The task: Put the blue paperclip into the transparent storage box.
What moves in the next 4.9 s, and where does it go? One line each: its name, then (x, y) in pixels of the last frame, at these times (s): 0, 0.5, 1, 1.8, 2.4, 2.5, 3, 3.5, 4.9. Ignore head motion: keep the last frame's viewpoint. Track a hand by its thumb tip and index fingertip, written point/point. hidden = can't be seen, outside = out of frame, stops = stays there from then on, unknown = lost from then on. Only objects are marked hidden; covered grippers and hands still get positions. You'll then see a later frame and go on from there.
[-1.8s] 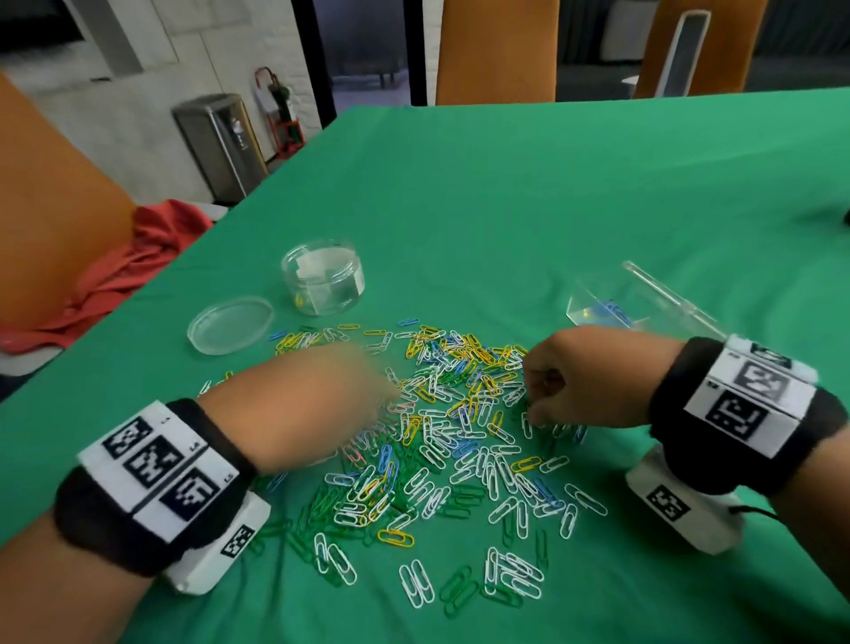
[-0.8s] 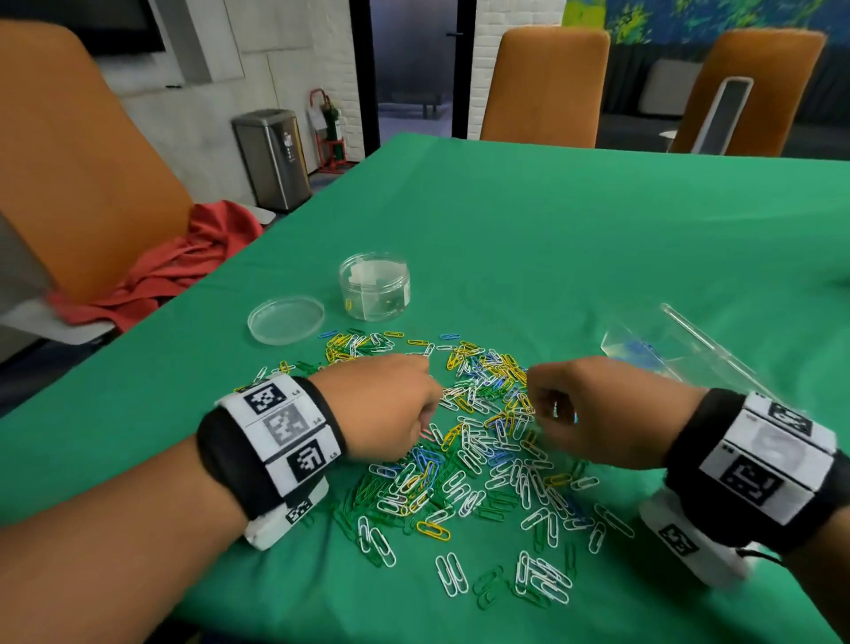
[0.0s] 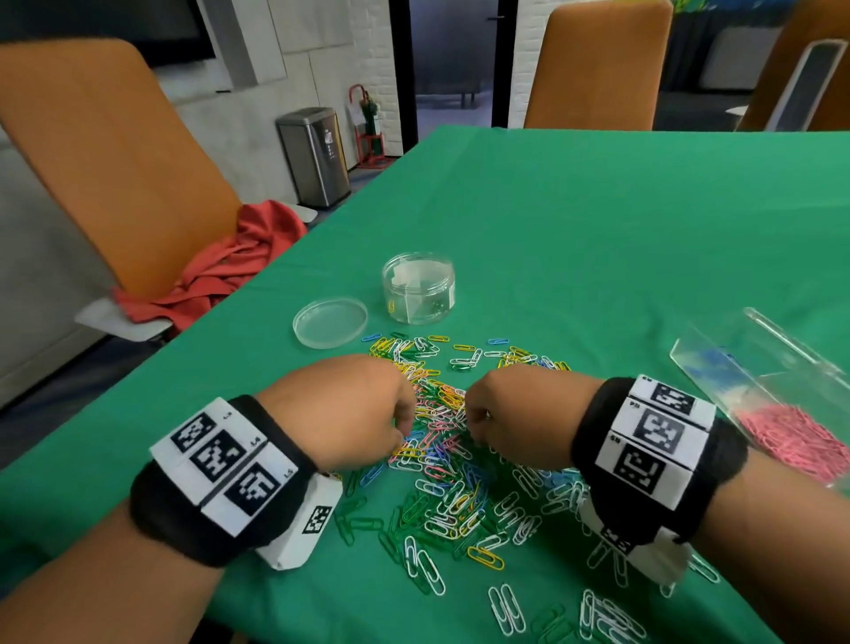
left hand: (401, 433)/(407, 428) (387, 416)/(403, 424) (457, 429)/(439, 425) (381, 407)/(376, 427) (367, 421)/(366, 425) (377, 431)/(375, 424) (407, 437)/(404, 432) (426, 389)/(402, 412) (448, 405)/(435, 408)
right hand: (480, 420)/(480, 428) (482, 433)/(498, 428) (510, 391)/(496, 392) (437, 453)/(445, 436) (429, 392)/(442, 394) (425, 390)/(445, 393) (453, 363)/(477, 372) (674, 309)/(612, 325) outside

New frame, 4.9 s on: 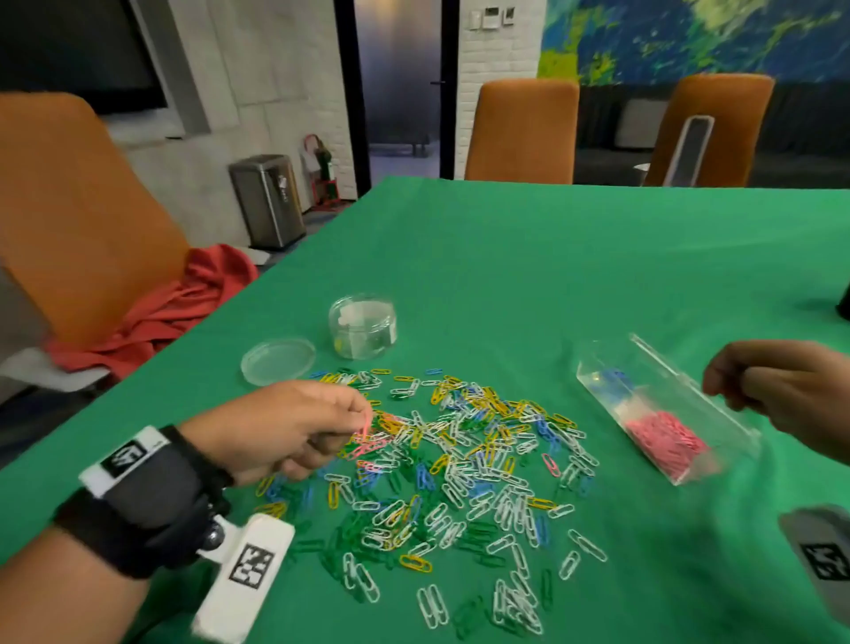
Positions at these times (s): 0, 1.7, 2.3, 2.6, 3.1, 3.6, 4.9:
left hand: (374, 428)/(363, 432) (355, 379)/(356, 375) (300, 415)/(305, 411) (279, 416)/(275, 423) (259, 399)/(243, 390) (225, 390)/(239, 384) (285, 423)/(292, 414)

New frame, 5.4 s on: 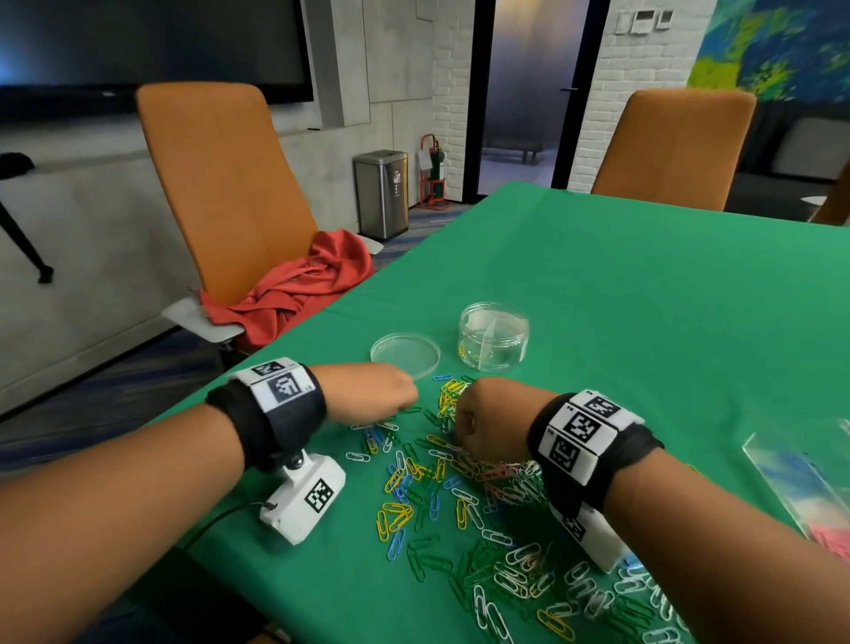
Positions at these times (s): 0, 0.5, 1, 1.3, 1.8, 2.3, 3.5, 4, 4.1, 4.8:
left hand: (409, 391)/(402, 413) (502, 390)/(471, 409) outside outside (707, 545)/(730, 559) (714, 542)/(726, 550) (451, 403)/(464, 425) (452, 399)/(471, 412) (449, 393)/(477, 408) (489, 402)/(496, 400)
right hand: (467, 438)/(462, 444) (640, 401)/(664, 417) outside outside outside/(848, 548) (830, 530)/(824, 535) (540, 432)/(519, 442) (545, 423)/(519, 415) (541, 429)/(517, 426) (544, 407)/(522, 404)

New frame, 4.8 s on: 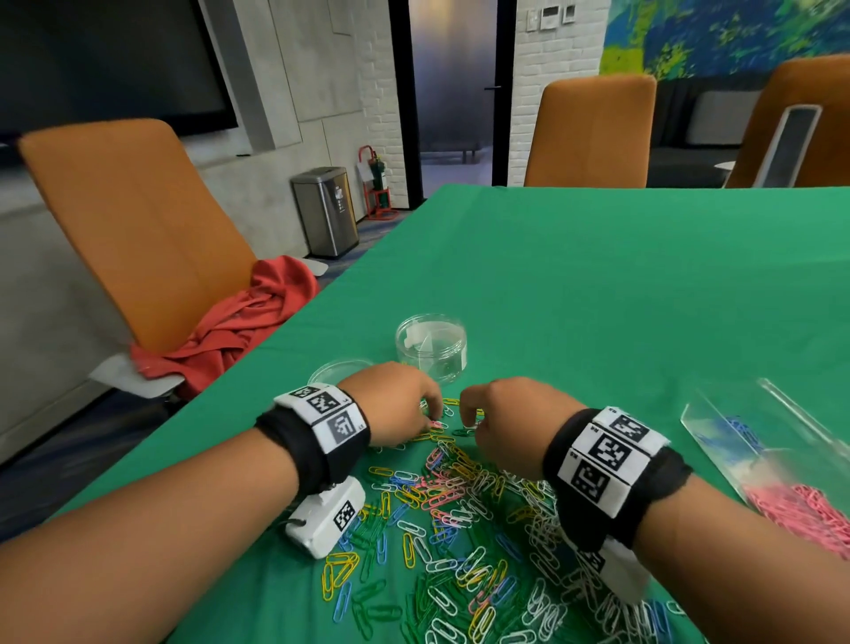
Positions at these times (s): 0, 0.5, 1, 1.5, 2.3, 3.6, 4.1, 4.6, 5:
left hand: (432, 420)/(440, 417) (401, 409)/(414, 405) (413, 418)/(399, 417) (379, 403)/(382, 409) (404, 423)/(391, 432) (444, 443)/(440, 456) (442, 450)/(433, 446) (600, 418)/(592, 432) (838, 462)/(832, 486)
right hand: (482, 419)/(462, 419) (471, 427)/(463, 431) (471, 442)/(441, 439) (465, 451)/(430, 447) (461, 448)/(429, 447) (465, 467)/(458, 472) (461, 464)/(465, 462) outside outside

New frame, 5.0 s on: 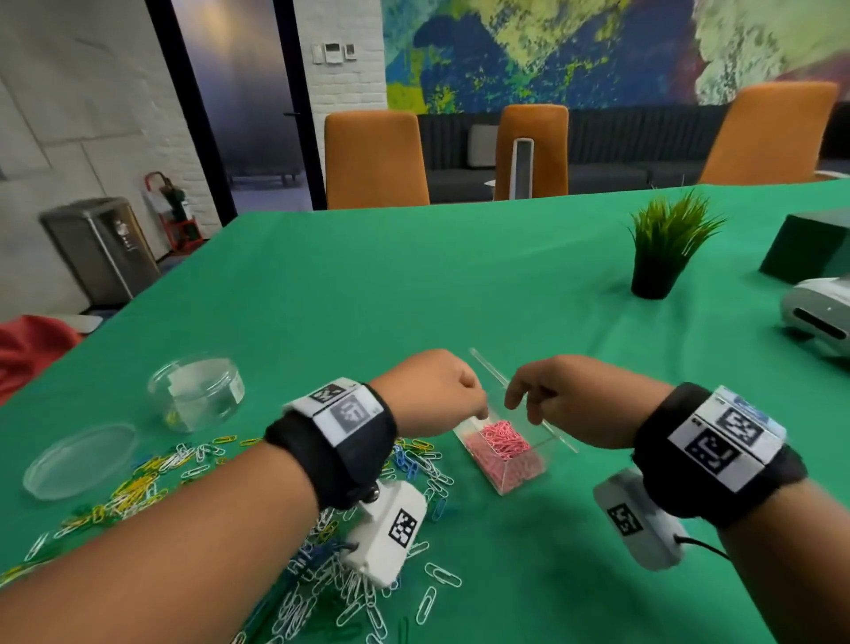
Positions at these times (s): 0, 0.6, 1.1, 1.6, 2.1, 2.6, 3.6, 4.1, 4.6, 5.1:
left hand: (485, 400)/(486, 419) (457, 376)/(478, 365) (129, 575)/(176, 528) (154, 533)/(169, 522) (134, 531)/(164, 516) (108, 517)/(149, 502) (145, 506)/(138, 522) (152, 522)/(144, 525) (176, 535)/(184, 517) (166, 492)/(126, 524)
right hand: (542, 402)/(504, 406) (535, 392)/(503, 385) (283, 496)/(242, 500) (250, 488)/(235, 486) (205, 483)/(209, 483) (191, 490)/(202, 489) (218, 393)/(225, 419) (230, 515)/(228, 519) (202, 537)/(209, 537) (214, 443)/(195, 458)

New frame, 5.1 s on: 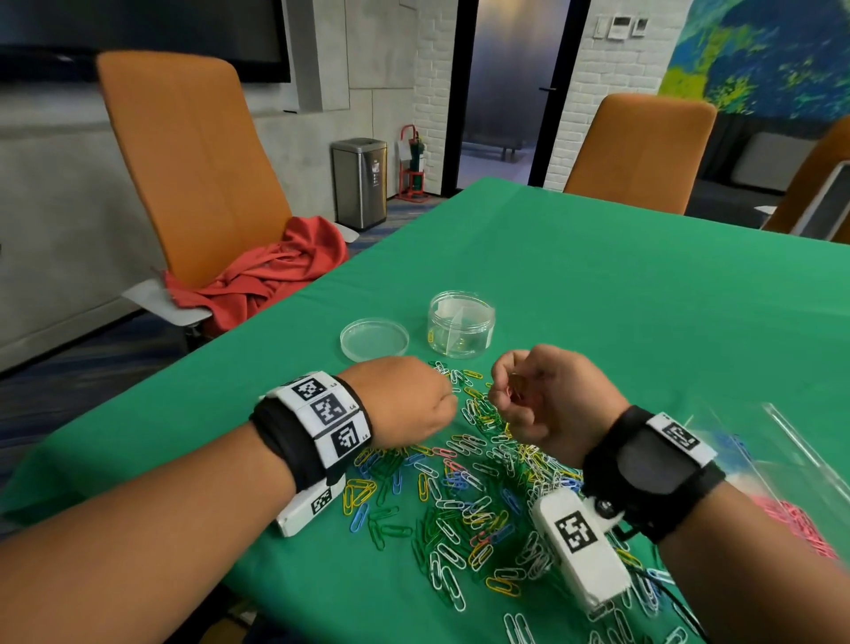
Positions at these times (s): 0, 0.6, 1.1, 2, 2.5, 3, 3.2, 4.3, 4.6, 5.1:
left hand: (452, 398)/(420, 407) (453, 450)/(442, 436) (452, 406)/(423, 407) outside (611, 446)/(618, 448) unknown
right hand: (512, 379)/(502, 385) (462, 450)/(470, 449) (829, 429)/(839, 455) outside outside/(846, 504) unknown

